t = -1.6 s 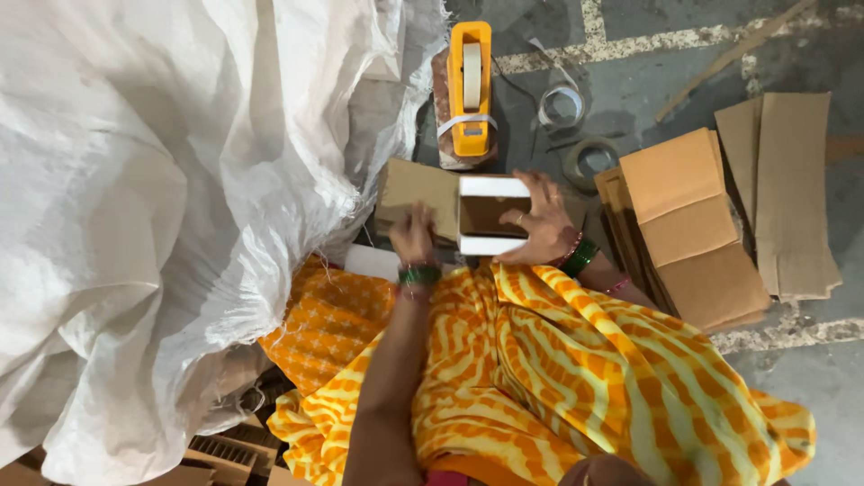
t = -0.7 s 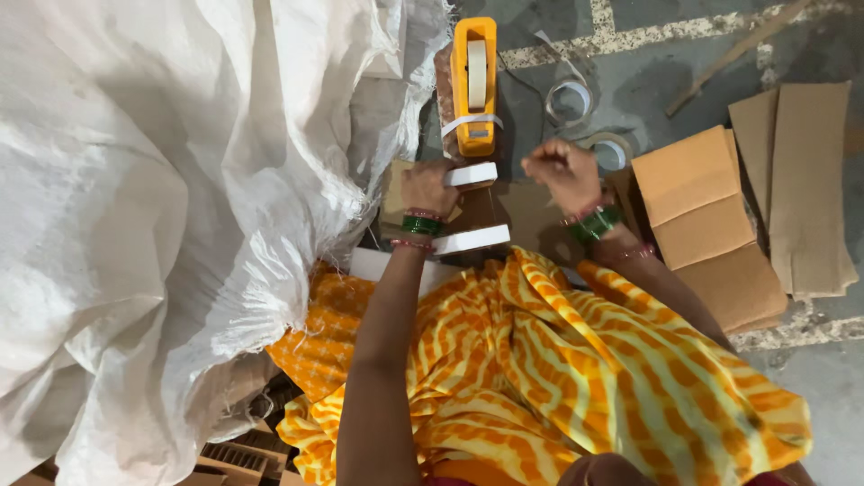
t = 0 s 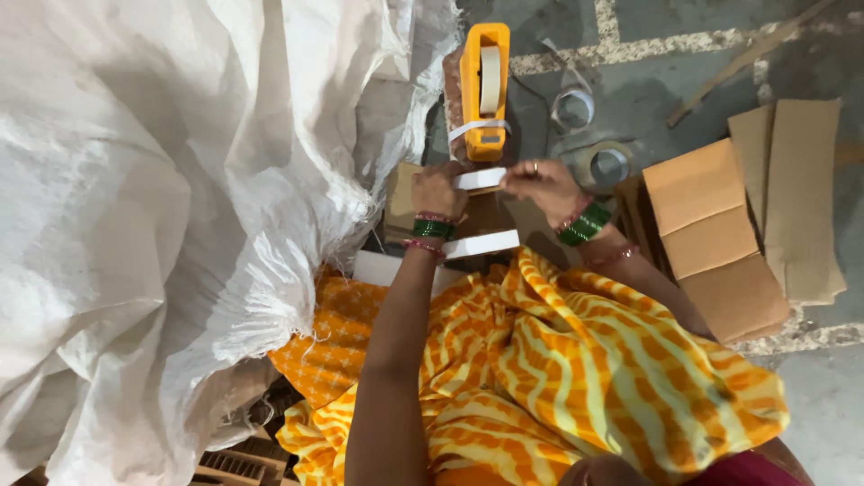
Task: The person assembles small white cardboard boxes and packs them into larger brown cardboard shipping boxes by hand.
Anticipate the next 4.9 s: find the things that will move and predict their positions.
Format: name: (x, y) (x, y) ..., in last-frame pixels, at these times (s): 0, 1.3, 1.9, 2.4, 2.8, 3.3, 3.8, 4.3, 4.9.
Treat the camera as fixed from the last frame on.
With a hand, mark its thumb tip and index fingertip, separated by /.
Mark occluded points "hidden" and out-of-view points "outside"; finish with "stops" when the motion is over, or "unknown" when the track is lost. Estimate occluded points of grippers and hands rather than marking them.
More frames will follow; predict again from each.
white foam U-block wrapped in cardboard: (479, 212) (473, 227) (510, 212) (513, 214) (513, 210) (514, 213) (513, 214) (514, 216) (506, 209)
left hand: (456, 188)/(464, 169) (452, 208)/(456, 186) (491, 183)/(498, 162) (492, 118)/(491, 125) (504, 164)/(506, 167) (491, 197)/(488, 196) (480, 151)/(476, 161) (484, 149)/(479, 148) (435, 212)/(416, 209)
right hand: (510, 183)/(506, 179) (484, 173)/(487, 169) (529, 193)/(524, 160) (534, 196)/(533, 170) (538, 192)/(530, 168) (527, 194)/(534, 169) (529, 197)/(531, 173) (530, 199)/(534, 175) (531, 207)/(552, 187)

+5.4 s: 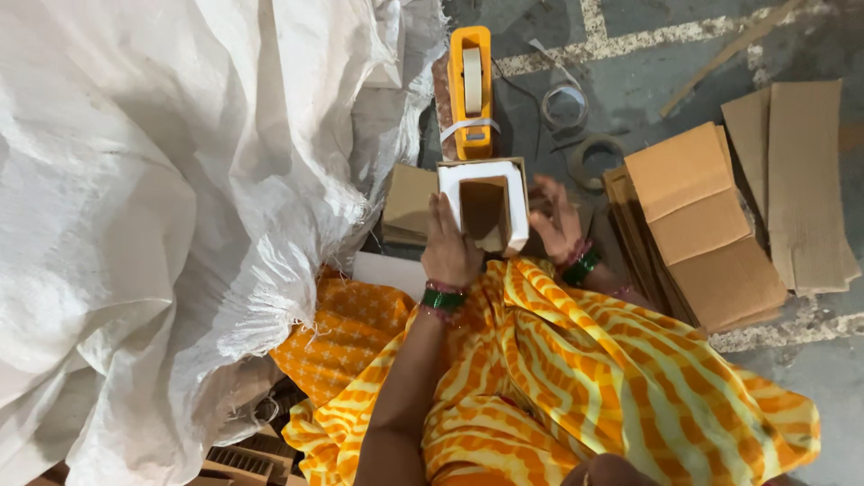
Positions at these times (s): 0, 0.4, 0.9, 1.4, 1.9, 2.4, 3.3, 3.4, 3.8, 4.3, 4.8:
white foam U-block wrapped in cardboard: (483, 205) (484, 215) (486, 201) (490, 201) (475, 201) (478, 201) (490, 218) (491, 220) (490, 223) (504, 206) (437, 260)
left hand: (465, 241)/(437, 198) (466, 245)/(438, 199) (478, 139)/(451, 128) (481, 140)/(489, 141) (492, 211)/(481, 208) (483, 187)/(495, 182) (485, 146)/(473, 152) (490, 145)/(485, 147) (487, 155)/(479, 156) (490, 227)/(457, 194) (424, 215)/(445, 208)
right hand: (527, 219)/(542, 180) (496, 211)/(524, 158) (503, 197)/(510, 159) (499, 196)/(507, 152) (497, 200)/(503, 153) (501, 204)/(505, 160) (511, 213)/(513, 174) (511, 214)/(512, 175) (510, 217)/(512, 177) (530, 196)/(540, 170) (578, 189)/(573, 184)

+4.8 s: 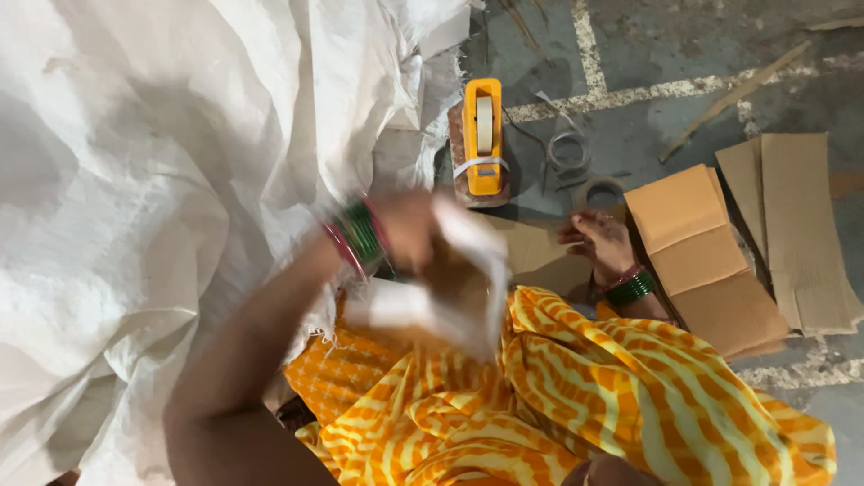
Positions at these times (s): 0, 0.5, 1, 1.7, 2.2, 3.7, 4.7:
white foam U-block: hidden hidden (282, 140) (303, 136) (322, 152) (502, 236) (508, 227)
large white woven sack: (196, 236) (196, 236) (71, 296) (178, 246) stops
left hand: (435, 234)/(454, 228) (432, 221)/(439, 184) (139, 177)/(121, 164) (297, 155)/(293, 157) (333, 178)/(308, 169) (474, 247)/(474, 207) (486, 250)/(480, 207)
right hand: (578, 216)/(573, 213) (586, 234)/(585, 228) (574, 251)/(573, 247) (574, 262)/(574, 259) (565, 273)/(572, 265) (556, 272)/(579, 252) (550, 279)/(563, 262)

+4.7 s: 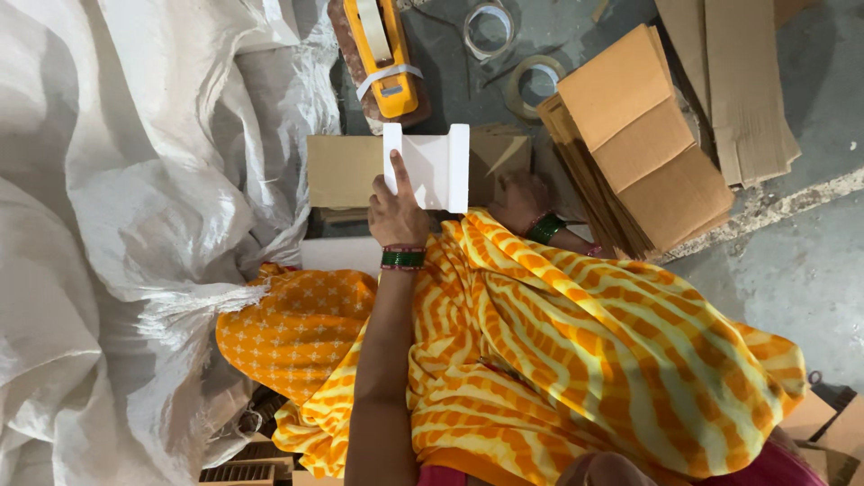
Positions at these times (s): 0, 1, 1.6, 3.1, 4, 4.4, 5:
orange-brown creased cardboard sheet: (644, 142) (643, 136) (438, 157) (439, 172) (422, 169) (413, 167) (423, 169)
left hand: (413, 195)/(391, 151) (430, 184)/(392, 155) (387, 185)/(371, 170) (425, 202)/(413, 170) (409, 214)/(403, 158) (404, 214)/(398, 159) (408, 217)/(395, 156)
right hand: (491, 204)/(501, 182) (600, 179)/(674, 100) (485, 203)/(500, 112) (461, 189)/(460, 151) (512, 209)/(526, 182) (518, 192)/(536, 165) (454, 182)/(468, 167)

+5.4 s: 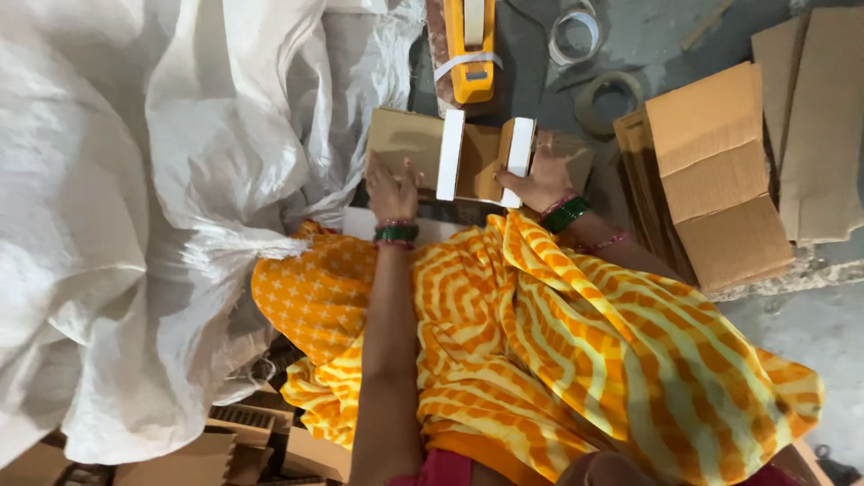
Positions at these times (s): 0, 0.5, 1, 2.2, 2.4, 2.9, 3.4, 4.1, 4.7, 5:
white foam U-block: (485, 161) (488, 157) (475, 164) (479, 157) (481, 149) (481, 156) (483, 160) (487, 171) (485, 167) (506, 153)
orange-brown creased cardboard sheet: (483, 162) (485, 159) (477, 167) (481, 158) (481, 151) (481, 157) (484, 162) (489, 171) (491, 169) (508, 153)
tan cardboard strip: (473, 159) (469, 160) (472, 169) (475, 165) (477, 157) (478, 164) (480, 168) (485, 176) (483, 169) (484, 166)
left hand: (412, 157)/(368, 145) (447, 171)/(409, 153) (491, 213)/(449, 133) (466, 216)/(458, 121) (461, 202)/(460, 111) (458, 203)/(460, 117) (450, 184)/(455, 127) (451, 195)/(463, 133) (454, 197)/(474, 136) (488, 200)/(505, 114)
right hand: (497, 174)/(522, 143) (500, 169)/(532, 120) (504, 192)/(526, 161) (505, 112)/(503, 105) (504, 149)/(502, 144) (490, 132)/(485, 124) (496, 139)/(491, 114) (490, 96)/(487, 94) (495, 114)/(491, 101) (507, 175)/(503, 94)

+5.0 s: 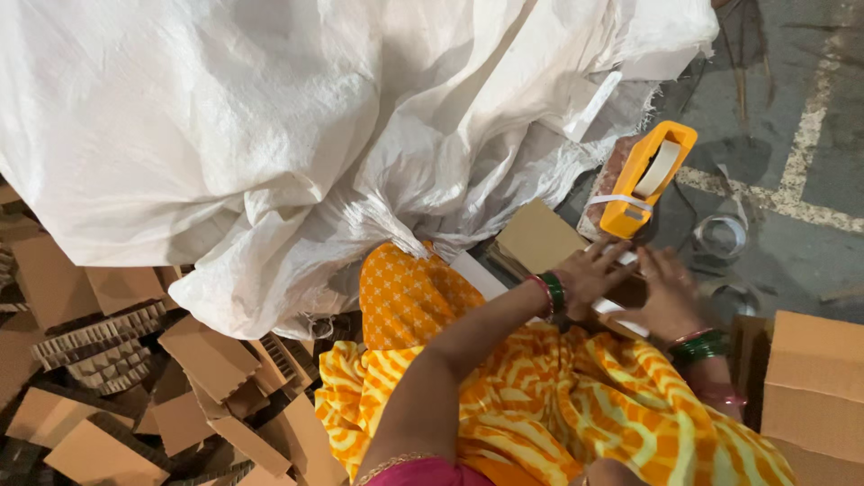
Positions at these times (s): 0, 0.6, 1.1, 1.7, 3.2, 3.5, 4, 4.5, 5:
white foam U-block: (624, 289) (628, 291) (618, 280) (615, 277) (622, 299) (636, 303) (619, 297) (613, 289) (615, 287)
orange-brown creased cardboard sheet: (625, 290) (613, 281) (603, 274) (602, 271) (614, 296) (622, 296) (605, 292) (602, 284) (605, 281)
tan cardboard strip: (596, 288) (603, 284) (608, 281) (605, 279) (619, 299) (631, 302) (611, 298) (607, 292) (609, 290)
left hand: (585, 317)/(642, 259) (586, 313)/(633, 249) (646, 214)/(646, 203) (650, 191)/(649, 200) (614, 279)/(605, 277) (588, 267)/(584, 255) (624, 242)/(623, 239) (616, 249)/(608, 214) (555, 295)/(561, 314)
right hand: (613, 307)/(647, 243) (587, 316)/(642, 250) (582, 315)/(645, 255) (585, 315)/(642, 249) (599, 335)/(656, 271) (604, 339)/(661, 273) (589, 328)/(641, 268) (591, 327)/(634, 263) (590, 324)/(642, 262)

